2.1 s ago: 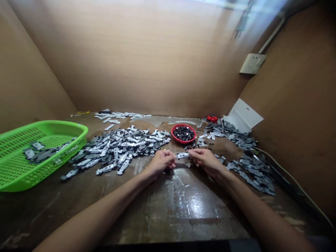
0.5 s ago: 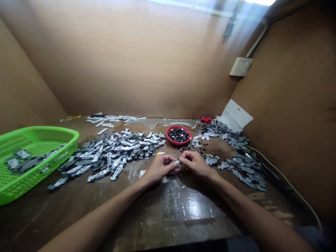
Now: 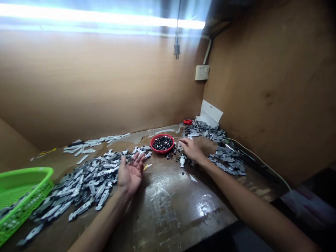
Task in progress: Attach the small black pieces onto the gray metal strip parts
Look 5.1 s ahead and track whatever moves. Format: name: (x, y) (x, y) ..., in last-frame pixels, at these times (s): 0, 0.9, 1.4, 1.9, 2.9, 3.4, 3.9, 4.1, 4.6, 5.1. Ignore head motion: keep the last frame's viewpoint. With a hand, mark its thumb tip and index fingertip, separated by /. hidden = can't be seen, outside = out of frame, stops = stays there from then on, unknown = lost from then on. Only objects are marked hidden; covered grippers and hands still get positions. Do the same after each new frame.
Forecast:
gray metal strip: hidden hidden hidden hidden (176, 136) (162, 160) (156, 157) (157, 157) (159, 164) (156, 159)
left hand: (131, 157)/(142, 155) (149, 161)/(157, 162) (150, 161)/(158, 163) (153, 161)/(160, 163) (157, 163)/(160, 163) (159, 165)/(159, 164) (151, 161)/(152, 166) (152, 162)/(153, 166) (156, 163)/(156, 170) (151, 161)/(152, 166)
right hand: (180, 144)/(178, 141) (174, 157)/(173, 156) unknown

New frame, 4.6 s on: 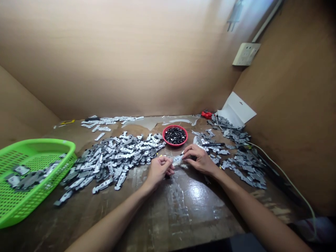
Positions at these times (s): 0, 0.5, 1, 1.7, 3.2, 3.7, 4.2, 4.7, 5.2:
gray metal strip: (176, 160) (174, 154) (178, 158) stops
white slotted plate: hidden hidden hidden hidden (189, 146) (181, 158) stops
right hand: (185, 160)/(184, 160) (187, 155)/(184, 154) (190, 152)/(186, 151) (193, 150)/(188, 148) (195, 146)/(191, 144) (186, 155)/(184, 154) (185, 156)/(183, 155) (185, 154)/(183, 152) (185, 155)/(187, 161)

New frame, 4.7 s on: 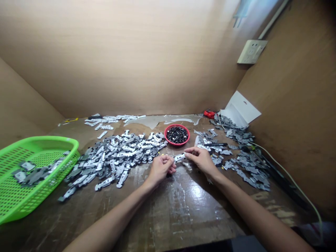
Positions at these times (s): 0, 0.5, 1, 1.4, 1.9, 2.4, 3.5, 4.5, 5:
gray metal strip: (178, 159) (179, 159) (179, 162) (178, 164) (178, 163) (175, 162) (173, 152) hidden hidden
white slotted plate: (180, 157) (180, 157) (179, 161) (178, 163) (178, 162) (175, 161) (174, 152) hidden hidden
left hand: (176, 159)/(174, 162) (176, 158)/(174, 160) (179, 162)/(178, 162) (181, 165)/(180, 164) (180, 163)/(180, 164) (179, 162)/(180, 160) (171, 154)/(172, 153) (177, 159)/(178, 156) (180, 162)/(178, 164)
right hand: (187, 154)/(185, 151) (186, 155)/(189, 161) (183, 157)/(182, 162) (183, 160)/(182, 164) (183, 161)/(183, 165) (182, 159)/(184, 165) (190, 150)/(188, 151) (203, 140)/(202, 139) (184, 159)/(185, 159)

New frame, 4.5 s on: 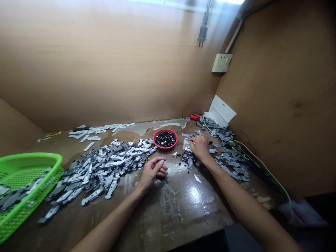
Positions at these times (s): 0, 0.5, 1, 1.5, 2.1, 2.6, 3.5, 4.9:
gray metal strip: hidden (169, 159) (169, 157) (170, 164) (168, 165) (172, 168) (171, 166) (168, 166)
left hand: (163, 162)/(166, 160) (167, 165)/(166, 167) (164, 163)/(163, 168) (167, 166)/(165, 171) (166, 166)/(164, 171) (168, 170)/(167, 174) (168, 168)/(167, 173) (167, 166)/(166, 172)
right hand: (189, 141)/(188, 141) (170, 162)/(172, 161) (180, 165)/(177, 166) (178, 156)/(176, 157) (176, 163)/(174, 161) (178, 154)/(176, 153) (182, 154)/(182, 155) (173, 163)/(170, 161)

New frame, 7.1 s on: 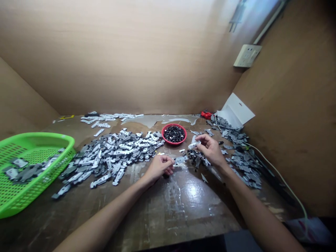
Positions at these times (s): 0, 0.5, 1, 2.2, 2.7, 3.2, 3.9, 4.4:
gray metal strip: (180, 160) (179, 160) (178, 161) (177, 160) (173, 162) stops
white slotted plate: (194, 144) (184, 149) (180, 159) (177, 159) (173, 161) stops
right hand: (197, 144)/(196, 140) (192, 149)/(191, 148) (186, 155)/(186, 156) (183, 156)/(185, 160) (179, 158)/(180, 164) (178, 160)/(180, 164) (179, 158)/(178, 163) (177, 161)/(179, 165)

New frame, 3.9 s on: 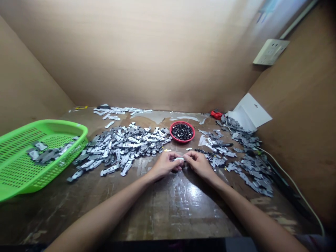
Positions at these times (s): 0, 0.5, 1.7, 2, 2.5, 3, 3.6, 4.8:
gray metal strip: hidden hidden hidden (207, 136) (211, 139) (184, 159) stops
left hand: (184, 160)/(183, 162) (183, 159)/(183, 161) (181, 155)/(185, 155) (181, 156)/(185, 156) (182, 157)/(184, 156) (180, 157)/(180, 163) (180, 157)/(177, 161) (179, 157)/(176, 161)
right hand: (186, 156)/(185, 160) (184, 159)/(186, 163) (220, 138)/(219, 131) (213, 140)/(210, 137) (214, 137)/(211, 134) (192, 161)/(188, 160) (193, 153)/(192, 153) (197, 150)/(195, 149)

